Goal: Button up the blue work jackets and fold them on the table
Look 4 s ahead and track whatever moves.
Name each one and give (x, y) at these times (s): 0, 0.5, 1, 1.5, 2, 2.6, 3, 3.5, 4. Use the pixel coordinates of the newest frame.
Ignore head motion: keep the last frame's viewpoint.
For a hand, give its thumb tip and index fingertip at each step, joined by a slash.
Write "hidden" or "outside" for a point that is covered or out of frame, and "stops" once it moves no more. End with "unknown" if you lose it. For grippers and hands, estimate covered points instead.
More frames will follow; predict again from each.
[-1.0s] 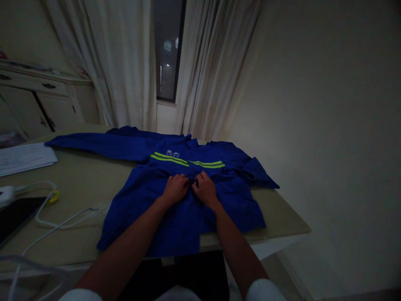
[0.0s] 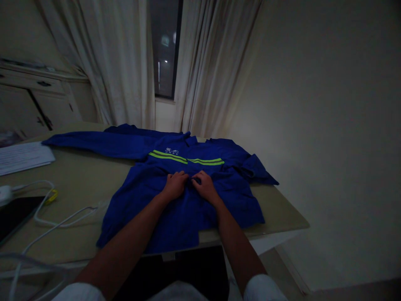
left hand: (185, 179)/(188, 181) (186, 181)/(189, 184) (183, 180)/(185, 174) (182, 182)/(187, 179) (188, 176)/(188, 173) (188, 176)/(190, 176) (186, 175)/(189, 174) (183, 175)/(190, 174) (187, 171)/(187, 169)
right hand: (193, 180)/(191, 179) (193, 179)/(193, 179) (204, 177)/(198, 176) (189, 178)/(189, 175) (193, 173)/(192, 173) (194, 172)/(194, 173) (194, 173)/(193, 172) (193, 173)/(192, 173) (204, 165)/(203, 167)

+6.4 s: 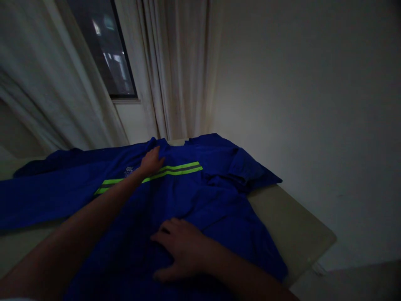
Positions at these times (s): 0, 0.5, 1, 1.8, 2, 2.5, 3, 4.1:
blue work jacket with neon stripes: (158, 192) (151, 216) (149, 209) (145, 214) (146, 214) (144, 216) (145, 214) (139, 221)
left hand: (162, 157)/(160, 147) (153, 246)/(150, 250) (168, 285)/(172, 268) (166, 279)/(168, 272) (165, 278)/(169, 273) (164, 276)/(167, 263) (164, 275)/(170, 270) (165, 283)/(164, 259)
right hand: (153, 283)/(149, 242) outside/(161, 293) (182, 267)/(181, 257) (176, 267)/(175, 266) (178, 266)/(174, 265) (176, 264)/(175, 273) (170, 272)/(171, 267) (169, 276)/(167, 277)

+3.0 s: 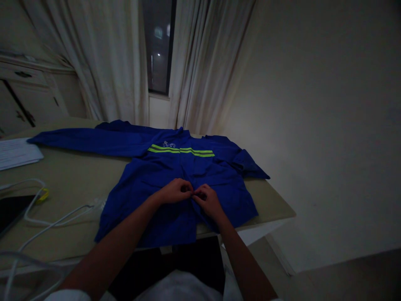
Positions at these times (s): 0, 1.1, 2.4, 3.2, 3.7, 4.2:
left hand: (191, 195)/(192, 196) (193, 194)/(190, 189) (193, 192)/(189, 186) (180, 183)/(185, 175) (186, 173)/(186, 172) (187, 172)/(187, 174)
right hand: (192, 196)/(193, 195) (194, 195)/(193, 195) (193, 198)/(193, 194) (187, 179)/(187, 178) (197, 169)/(196, 171) (194, 171)/(193, 170)

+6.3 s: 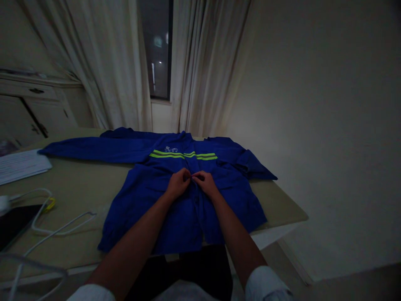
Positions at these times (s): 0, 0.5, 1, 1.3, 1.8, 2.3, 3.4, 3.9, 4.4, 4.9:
blue work jacket with neon stripes: (187, 167) (187, 167) (187, 167) (187, 167) (187, 167) (187, 167) (187, 168) (187, 168) (186, 176) (191, 176)
right hand: (193, 177)/(191, 177) (192, 177)/(191, 177) (192, 175)/(190, 176) (192, 176)/(189, 176) (190, 180)/(192, 176) (191, 181)/(190, 177) (193, 181)/(191, 178) (190, 175)/(189, 179) (187, 182)/(191, 177) (199, 174)/(199, 168)

